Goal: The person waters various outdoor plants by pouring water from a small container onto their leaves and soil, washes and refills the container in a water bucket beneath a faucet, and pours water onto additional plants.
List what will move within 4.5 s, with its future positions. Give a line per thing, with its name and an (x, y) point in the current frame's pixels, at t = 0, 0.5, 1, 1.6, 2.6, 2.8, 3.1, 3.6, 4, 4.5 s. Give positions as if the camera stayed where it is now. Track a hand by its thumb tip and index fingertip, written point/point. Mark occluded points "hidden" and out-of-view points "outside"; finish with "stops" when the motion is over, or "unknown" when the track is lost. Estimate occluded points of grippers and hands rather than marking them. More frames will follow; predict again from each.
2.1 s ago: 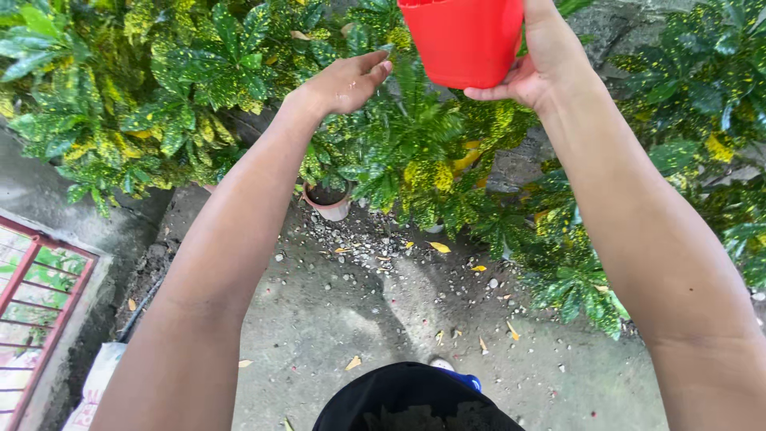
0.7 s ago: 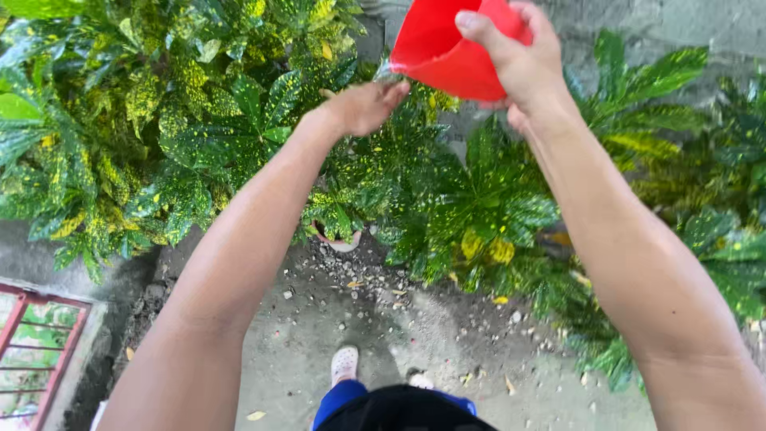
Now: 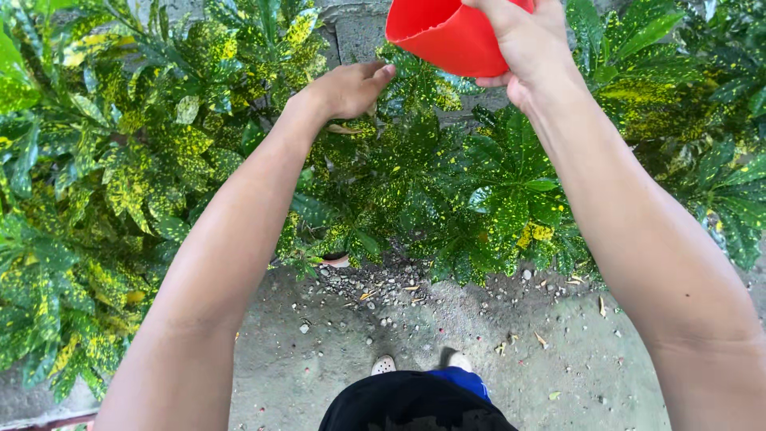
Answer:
small red plastic container: (452, 31) outside outside (443, 6) (374, 140) (358, 184) (305, 285) outside outside outside
left hand: (393, 68)/(383, 61) (407, 37)/(392, 51) (417, 34)/(396, 13) (385, 47)/(370, 57) (294, 120)/(330, 116) (280, 179)/(305, 154) (228, 305)/(264, 251) outside/(181, 406) outside outside
right hand: outside outside outside outside (436, 92)/(384, 105) (412, 151)/(353, 162) (346, 269)/(302, 258) (231, 430)/(209, 405) (161, 426)/(154, 416) (135, 401)/(135, 406)

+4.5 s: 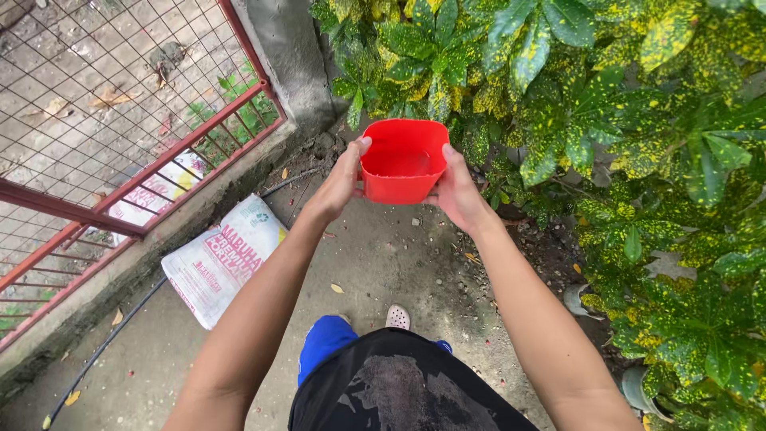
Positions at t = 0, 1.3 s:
small red plastic container: (403, 162) (362, 117)
left hand: (363, 141)/(376, 138) (334, 75)/(359, 96)
right hand: (451, 146)/(415, 148) (392, 111)/(385, 111)

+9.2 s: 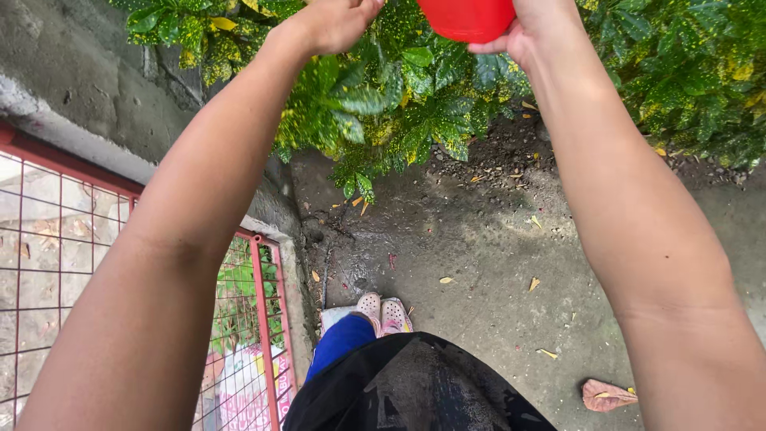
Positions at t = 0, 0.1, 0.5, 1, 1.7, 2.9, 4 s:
small red plastic container: hidden hidden outside outside (395, 5) (633, 242) (712, 92)
left hand: (378, 2)/(371, 6) (372, 5)/outside (340, 20)/outside outside outside (629, 222)/(625, 204) (717, 67)/(693, 63)

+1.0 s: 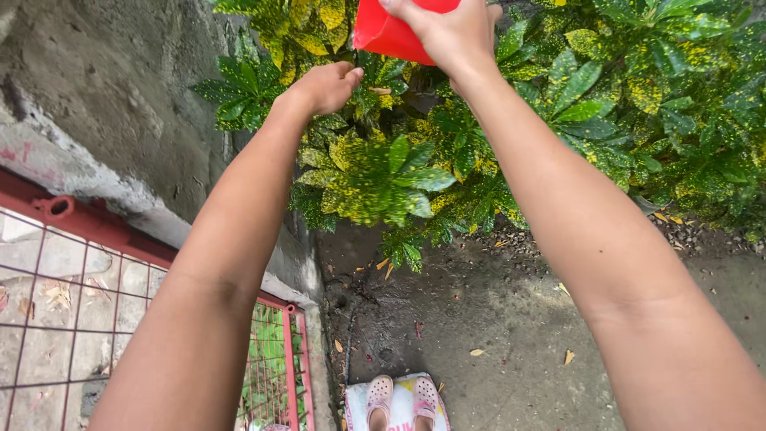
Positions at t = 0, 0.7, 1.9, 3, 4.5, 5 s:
small red plastic container: (400, 26) (503, 119) (737, 341) outside outside outside
left hand: (360, 73)/(351, 67) (459, 72)/(478, 87) (739, 324)/(717, 298) outside/(742, 156) outside outside
right hand: (393, 10)/outside (572, 106)/(549, 112) outside/(757, 348) outside outside outside

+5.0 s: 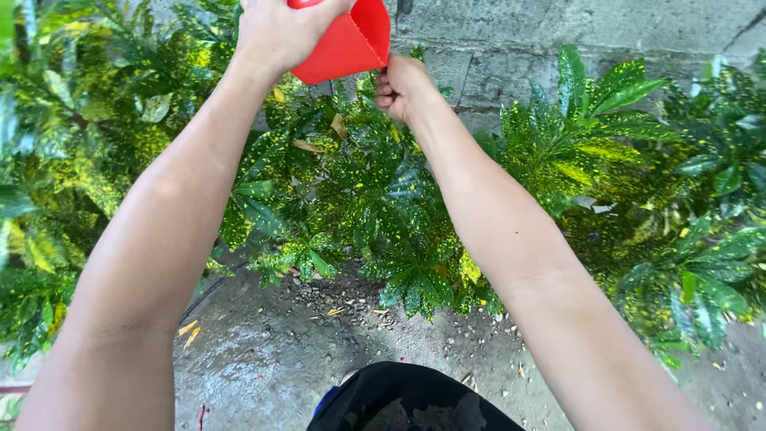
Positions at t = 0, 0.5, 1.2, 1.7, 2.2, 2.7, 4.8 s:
small red plastic container: (342, 38) (395, 33) (471, 24) (492, 45) (502, 40) (516, 60) hidden
right hand: (386, 58)/(381, 67) (380, 60)/(377, 71) (488, 81)/(487, 88) (507, 107)/(502, 108) (504, 108)/(501, 110) (603, 31)/(531, 64) unknown

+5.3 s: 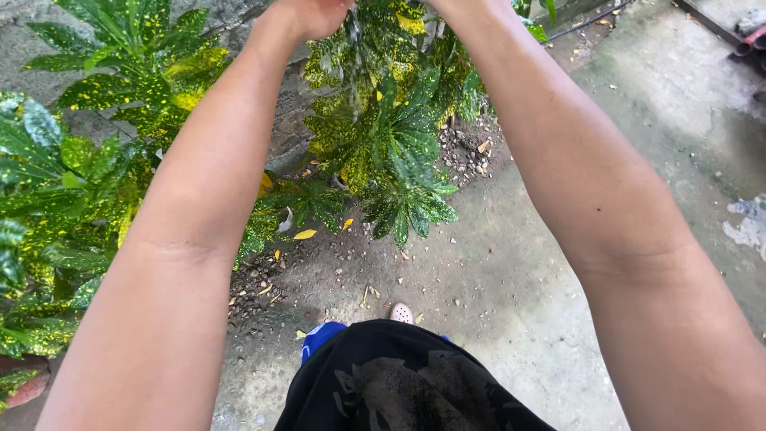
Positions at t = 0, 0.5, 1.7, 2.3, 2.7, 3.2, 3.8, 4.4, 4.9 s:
small red plastic container: hidden (428, 56) outside outside outside outside outside outside outside

